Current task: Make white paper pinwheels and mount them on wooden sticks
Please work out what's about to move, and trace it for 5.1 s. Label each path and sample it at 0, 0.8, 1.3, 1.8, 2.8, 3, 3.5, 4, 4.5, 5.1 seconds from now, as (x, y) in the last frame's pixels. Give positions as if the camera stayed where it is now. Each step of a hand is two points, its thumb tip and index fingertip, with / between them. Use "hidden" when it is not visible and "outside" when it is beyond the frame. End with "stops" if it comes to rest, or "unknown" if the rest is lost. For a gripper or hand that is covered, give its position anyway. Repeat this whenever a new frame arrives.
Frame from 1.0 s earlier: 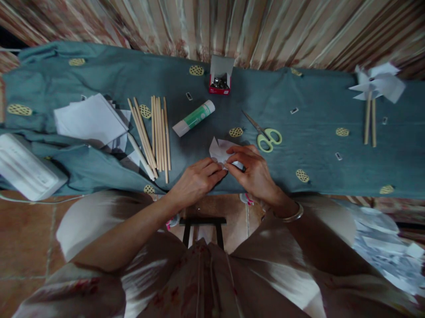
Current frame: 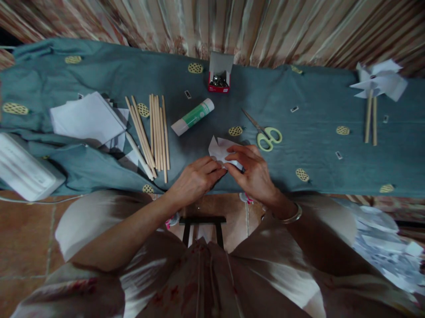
left hand: (220, 176)/(225, 172) (221, 177)/(223, 173) (221, 174)/(223, 171) (207, 158)/(210, 159) (221, 175)/(218, 176) (220, 178)/(218, 177) (220, 180)/(218, 180) (220, 182)/(225, 176) (219, 179)/(225, 176) (219, 177)/(225, 174)
right hand: (228, 163)/(224, 163) (225, 170)/(213, 163) (242, 155)/(231, 144) (241, 154)/(236, 154) (245, 166)/(232, 165) (245, 171)/(231, 170) (232, 174)/(229, 176) (230, 169)/(227, 172) (230, 170)/(227, 170) (231, 170)/(224, 169)

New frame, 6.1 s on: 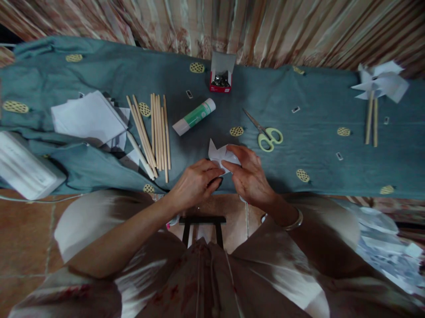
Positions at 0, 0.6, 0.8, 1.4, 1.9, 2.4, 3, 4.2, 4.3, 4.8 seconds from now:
left hand: (221, 178)/(224, 174) (221, 178)/(225, 172) (222, 177)/(224, 172) (212, 166)/(215, 164) (221, 176)/(222, 170) (223, 176)/(220, 174) (221, 177)/(219, 177) (221, 179)/(224, 175) stops
right hand: (233, 172)/(220, 166) (235, 173)/(220, 164) (238, 166)/(233, 147) (243, 158)/(239, 159) (242, 167)/(235, 167) (244, 167)/(237, 164) (235, 167)/(231, 170) (229, 164)/(227, 167) stops

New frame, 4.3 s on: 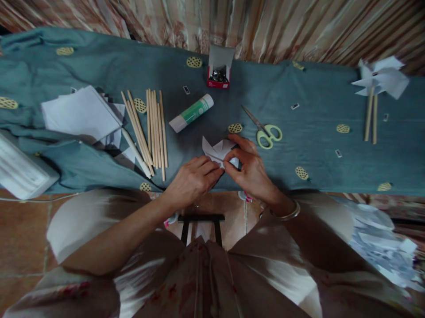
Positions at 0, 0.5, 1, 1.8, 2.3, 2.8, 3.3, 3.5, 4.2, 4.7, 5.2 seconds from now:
left hand: (219, 177)/(222, 173) (220, 176)/(223, 172) (205, 162)/(212, 152) (212, 158)/(216, 159) (212, 159)/(216, 158) (212, 159)/(216, 158) (213, 159)/(216, 158) (212, 158)/(216, 159) stops
right hand: (227, 161)/(225, 164) (226, 164)/(226, 166) (224, 168)/(225, 165) (227, 161)/(227, 165) (226, 160)/(226, 164) (226, 160)/(225, 164) (224, 161)/(225, 162) (224, 161)/(224, 161) (228, 163)/(218, 161) stops

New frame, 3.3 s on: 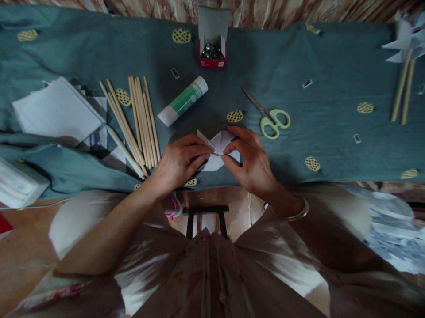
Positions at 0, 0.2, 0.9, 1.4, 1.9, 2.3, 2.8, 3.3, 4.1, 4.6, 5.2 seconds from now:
right hand: (223, 156)/(224, 157) (223, 156)/(223, 156) (227, 159)/(217, 156) (228, 161)/(214, 156) (230, 164)/(217, 157) (231, 164)/(218, 157) (224, 161)/(217, 157) (224, 161)/(219, 158) (226, 164)/(217, 160) stops

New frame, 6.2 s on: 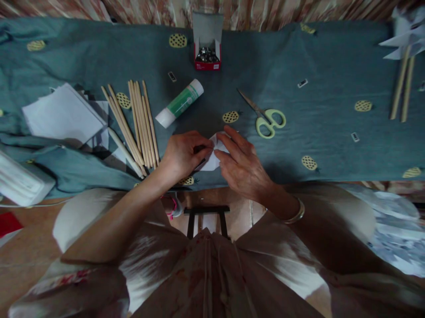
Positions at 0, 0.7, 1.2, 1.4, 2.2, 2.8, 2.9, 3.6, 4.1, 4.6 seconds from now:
white paper pinwheel: (214, 149) (210, 152) (209, 145) (210, 144) (195, 135) (191, 133) (191, 132) (204, 137) (208, 136) (208, 136)
left hand: (211, 150)/(212, 152) (201, 144)/(203, 141) (193, 152)/(188, 137) (197, 156)/(192, 142) (198, 145)/(192, 128) (197, 142)/(191, 128) (197, 141)/(192, 128) (201, 143)/(196, 125) (208, 140)/(198, 118) (209, 142)/(201, 120)
right hand: (223, 162)/(211, 154) (222, 165)/(212, 157) (220, 154)/(212, 157) (221, 150)/(212, 152) (197, 170)/(193, 142) (207, 163)/(189, 141) (207, 164)/(189, 140) (203, 146)/(216, 109) (206, 142)/(219, 112) (208, 141)/(214, 120)

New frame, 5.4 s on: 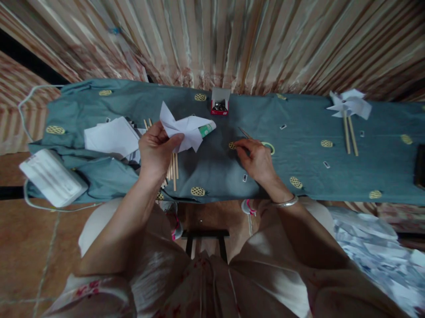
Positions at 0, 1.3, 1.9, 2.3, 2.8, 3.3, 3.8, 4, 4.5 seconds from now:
white paper pinwheel: (184, 132) (198, 135) (223, 149) (222, 152) (222, 153) (219, 147) (221, 151) (221, 152) (180, 117)
left hand: (189, 134)/(176, 122) (199, 139)/(192, 126) (225, 154)/(221, 141) (225, 156)/(220, 143) (225, 157)/(219, 143) (219, 151)/(215, 141) (225, 154)/(217, 143) (225, 156)/(217, 144) (185, 121)/(176, 115)
right hand: (238, 149)/(230, 148) (225, 147)/(227, 150) (233, 153)/(233, 152) (229, 156)/(227, 154) (229, 157)/(224, 162) (256, 136)/(252, 126) (220, 154)/(224, 153) (220, 155)/(222, 155) (231, 150)/(228, 149)

